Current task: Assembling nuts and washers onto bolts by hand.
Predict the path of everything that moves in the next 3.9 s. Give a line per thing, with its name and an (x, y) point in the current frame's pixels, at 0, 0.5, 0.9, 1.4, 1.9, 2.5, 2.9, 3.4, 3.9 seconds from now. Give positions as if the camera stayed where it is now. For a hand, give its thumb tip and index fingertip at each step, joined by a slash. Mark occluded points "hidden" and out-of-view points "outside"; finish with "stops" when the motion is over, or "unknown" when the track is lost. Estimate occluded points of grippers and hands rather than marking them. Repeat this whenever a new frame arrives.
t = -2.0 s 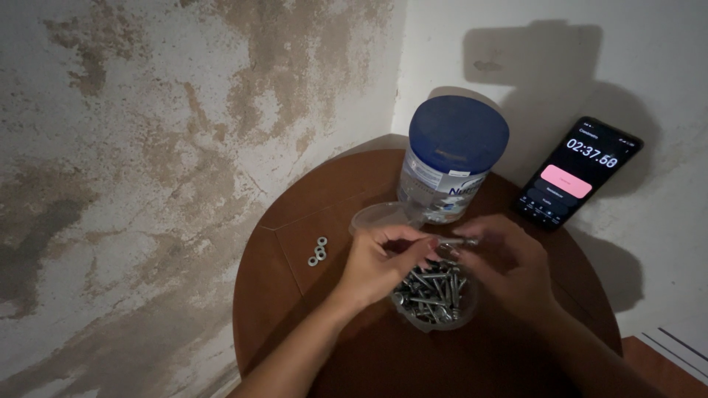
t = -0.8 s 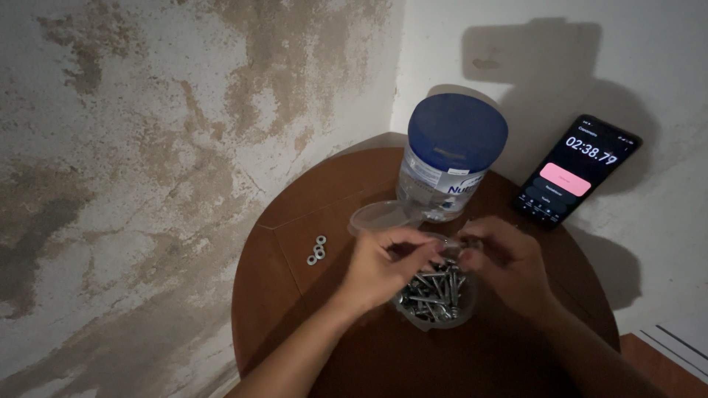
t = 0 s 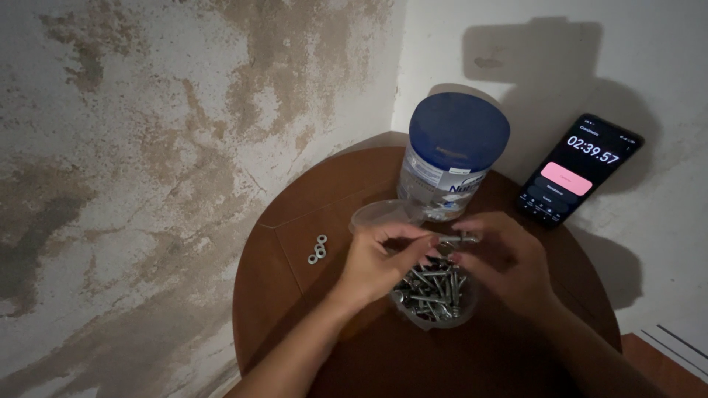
left hand: (435, 241)/(437, 236) (441, 249)/(444, 244) (444, 247)/(444, 240) (439, 243)/(440, 240) (438, 248)/(441, 241) (445, 250)/(448, 245) (437, 244)/(440, 239) (439, 244)/(442, 239) (445, 253)/(448, 247)
right hand: (466, 253)/(463, 228) (475, 249)/(464, 243) (471, 253)/(464, 238) (467, 255)/(465, 234) (470, 251)/(468, 235) (474, 246)/(463, 247) (468, 254)/(464, 235) (466, 254)/(466, 232) (472, 250)/(465, 245)

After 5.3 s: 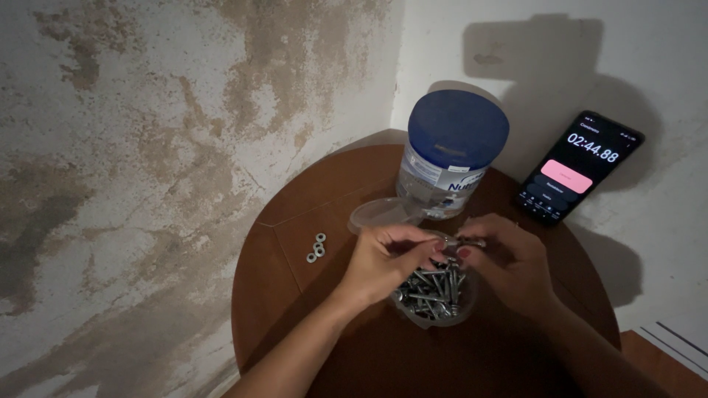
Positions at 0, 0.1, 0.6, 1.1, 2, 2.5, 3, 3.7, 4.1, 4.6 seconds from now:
silver bolt: (461, 243) (456, 248) (455, 240) (442, 251) (440, 242) stops
left hand: (441, 246)/(442, 239) (441, 250)/(444, 243) (441, 244)/(441, 233) (455, 261)/(453, 236) (449, 254)/(448, 234) stops
right hand: (467, 249)/(463, 240) (471, 247)/(465, 243) (484, 233)/(469, 256) (479, 239)/(464, 257) (468, 248)/(459, 238) (472, 243)/(456, 253) (465, 247)/(453, 251) (461, 247)/(453, 240) (468, 244)/(459, 243) (469, 243)/(457, 245)

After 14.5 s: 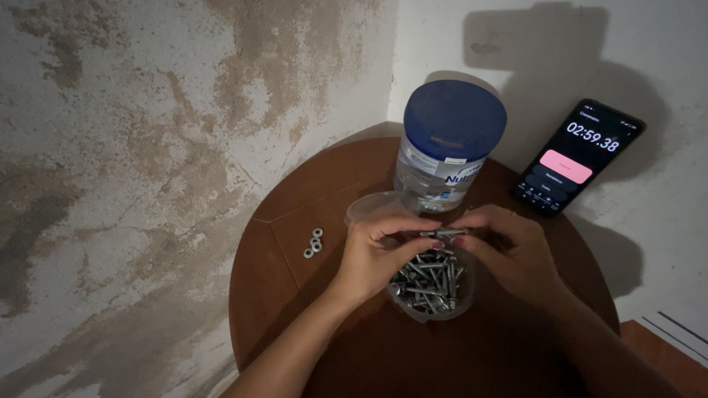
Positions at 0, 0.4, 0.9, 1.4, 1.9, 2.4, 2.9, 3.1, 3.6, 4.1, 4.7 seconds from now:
silver bolt: (444, 233) (444, 237) (447, 239) (448, 237) (448, 241) (453, 237) (455, 237) (456, 239) (458, 235) (454, 227) hidden
metal washer: (437, 233) (440, 237) (443, 239) (442, 238) (444, 241) (445, 238) (443, 238) (444, 239) (442, 235) (416, 209) hidden
left hand: (443, 245)/(439, 225) (442, 244)/(442, 224) (444, 249)/(444, 230) (448, 249)/(446, 229) (446, 249)/(447, 229) (446, 247)/(446, 229) (447, 247)/(445, 228) (447, 248)/(445, 230) (444, 245)/(441, 225) (422, 222)/(414, 202) (308, 228)/(320, 230)
right hand: (462, 236)/(453, 230) (471, 231)/(456, 246) (468, 234)/(457, 246) (466, 237)/(458, 240) (469, 233)/(458, 249) (464, 240)/(457, 240) (460, 242)/(455, 239) (460, 243)/(453, 244) (461, 240)/(455, 238) (463, 235)/(460, 222) (492, 208)/(488, 192)

